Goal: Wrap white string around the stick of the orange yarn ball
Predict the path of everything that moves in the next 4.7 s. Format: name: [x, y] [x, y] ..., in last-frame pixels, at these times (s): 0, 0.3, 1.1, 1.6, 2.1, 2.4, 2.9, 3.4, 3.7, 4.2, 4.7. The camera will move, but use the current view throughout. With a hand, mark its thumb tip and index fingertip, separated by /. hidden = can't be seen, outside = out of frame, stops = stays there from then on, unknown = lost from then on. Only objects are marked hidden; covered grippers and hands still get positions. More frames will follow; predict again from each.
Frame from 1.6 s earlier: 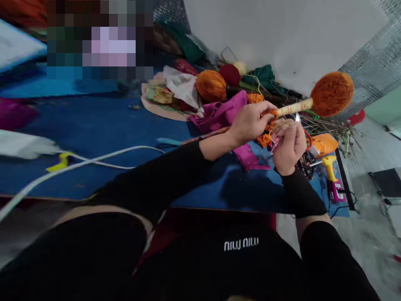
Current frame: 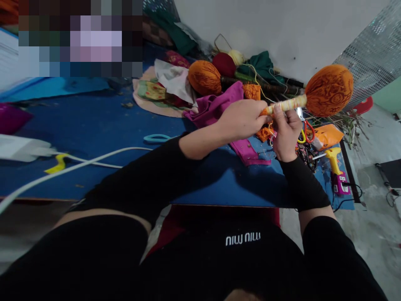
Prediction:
stick with orange yarn ball: [289, 105] [291, 103] [293, 102] [296, 101] [292, 97] [292, 104] [285, 117] [283, 119] [284, 119] [283, 107] [293, 98]
white string: [272, 135] [273, 133] [274, 133] [277, 133] [279, 111] [279, 117] [297, 95] [295, 93] [293, 94] [288, 101] [291, 117]
left hand: [266, 117]/[262, 120] [266, 118]/[259, 121] [268, 111]/[258, 122] [266, 108]/[268, 112] [263, 104]/[270, 102] [263, 109]/[270, 108] [263, 117]/[269, 117] [263, 117]/[268, 116] [267, 117]/[273, 112] [258, 103]/[264, 101] [260, 100]/[265, 99]
right hand: [275, 103]/[274, 119] [278, 102]/[273, 114] [282, 100]/[283, 119] [290, 99]/[285, 116] [288, 106]/[272, 117] [286, 110]/[272, 118] [299, 96]/[285, 100] [294, 96]/[280, 96] [290, 94]/[278, 102] [308, 98]/[302, 115] [312, 99]/[304, 108]

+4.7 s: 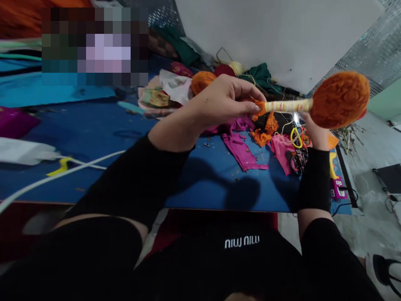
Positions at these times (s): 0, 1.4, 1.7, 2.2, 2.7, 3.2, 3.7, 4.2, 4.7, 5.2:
stick with orange yarn ball: [288, 106] [289, 98] [290, 104] [273, 119] [277, 122] [278, 125] [277, 108] [293, 110] [292, 94] [295, 99]
white string: [288, 124] [278, 132] [278, 133] [280, 126] [281, 111] [276, 135] [301, 109] [279, 116] [258, 123] [257, 128]
left hand: [258, 107]/[263, 107] [262, 110]/[269, 110] [268, 116]/[267, 115] [268, 123]/[273, 124] [264, 125]/[271, 117] [266, 123]/[271, 124] [255, 107]/[259, 101] [264, 116]/[268, 112] [266, 107]/[268, 105] [272, 110]/[272, 110]
right hand: [307, 106]/[300, 115] [292, 118]/[277, 128] [293, 118]/[283, 133] [293, 116]/[281, 127] [289, 106]/[280, 121] [286, 103]/[278, 120] [313, 110]/[312, 123] unknown

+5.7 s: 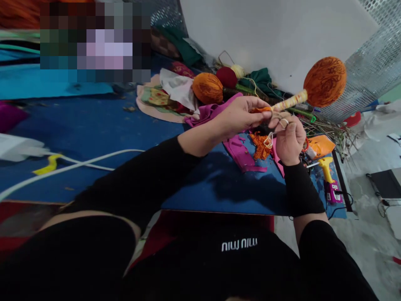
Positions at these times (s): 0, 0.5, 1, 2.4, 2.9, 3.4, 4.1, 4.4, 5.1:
stick with orange yarn ball: [290, 102] [289, 109] [280, 115] [273, 115] [289, 107] [289, 108] [291, 105] [294, 114] [292, 114]
white string: [282, 122] [272, 125] [277, 128] [298, 111] [273, 120] [281, 125] [282, 136] [266, 145] [265, 147]
left hand: [265, 119]/[271, 113] [262, 121]/[265, 114] [262, 123]/[266, 120] [246, 110]/[255, 110] [262, 117]/[267, 116] [264, 120]/[271, 116] [263, 119]/[262, 107] [265, 127]/[268, 115] [261, 118]/[271, 95]
right hand: [292, 122]/[276, 134] [273, 130]/[267, 143] [292, 118]/[281, 129] [325, 113]/[326, 122] [274, 120]/[272, 119] [294, 122]/[274, 132] [308, 111]/[294, 122] [290, 108]/[282, 111] [286, 111]/[275, 111]

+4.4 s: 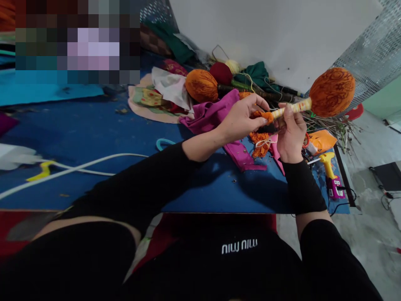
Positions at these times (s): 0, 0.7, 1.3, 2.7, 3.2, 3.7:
stick with orange yarn ball: [293, 108] [291, 108] [288, 110] [287, 113] [275, 114] [276, 123]
white string: [264, 142] [264, 144] [264, 145] [267, 139] [279, 127] [280, 125]
left hand: [263, 123]/[266, 111] [258, 114]/[267, 89] [267, 117]/[266, 123] [261, 119]/[266, 118] [258, 118]/[264, 119] [258, 124]/[260, 124]
right hand: [289, 102]/[281, 106] [284, 105]/[273, 106] [284, 105]/[272, 112] [295, 110]/[278, 118] [291, 105]/[281, 114] [285, 109]/[276, 115]

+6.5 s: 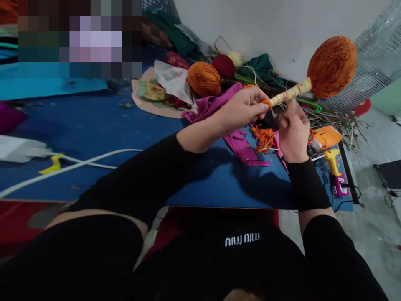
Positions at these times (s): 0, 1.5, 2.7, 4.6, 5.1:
stick with orange yarn ball: [290, 94] [294, 99] [274, 116] [283, 119] [292, 97]
white string: [274, 115] [273, 148] [292, 105] [300, 106] [270, 118]
left hand: [264, 106]/[269, 107] [271, 112]/[268, 119] [259, 117]/[263, 116] [257, 114]/[264, 115] [264, 107]/[268, 107]
right hand: [293, 101]/[280, 97] [284, 100]/[280, 114] [295, 106]/[282, 121] [330, 95]/[326, 111] [272, 113]/[268, 115]

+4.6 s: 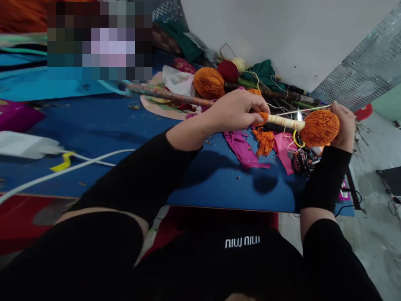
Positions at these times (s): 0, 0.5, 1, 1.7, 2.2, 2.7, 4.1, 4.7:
stick with orange yarn ball: [284, 122] [293, 101] [293, 102] [293, 97] [294, 108] [291, 108] [289, 109] [287, 106]
white string: [301, 110] [272, 121] [280, 118] [280, 130] [276, 152] [275, 149] [275, 146] [274, 118]
left hand: [258, 118]/[266, 118] [265, 111]/[270, 110] [266, 113]/[274, 106] [266, 110]/[267, 102] [265, 117]/[266, 112] [269, 114]/[278, 93] [265, 118]/[267, 126] [262, 113]/[269, 106]
right hand: [331, 100]/[327, 115] [273, 117]/[269, 118] [292, 116]/[278, 131] [296, 103]/[287, 112] [288, 102]/[284, 121] [284, 104]/[284, 123] [283, 104]/[282, 123] [291, 109]/[276, 120]

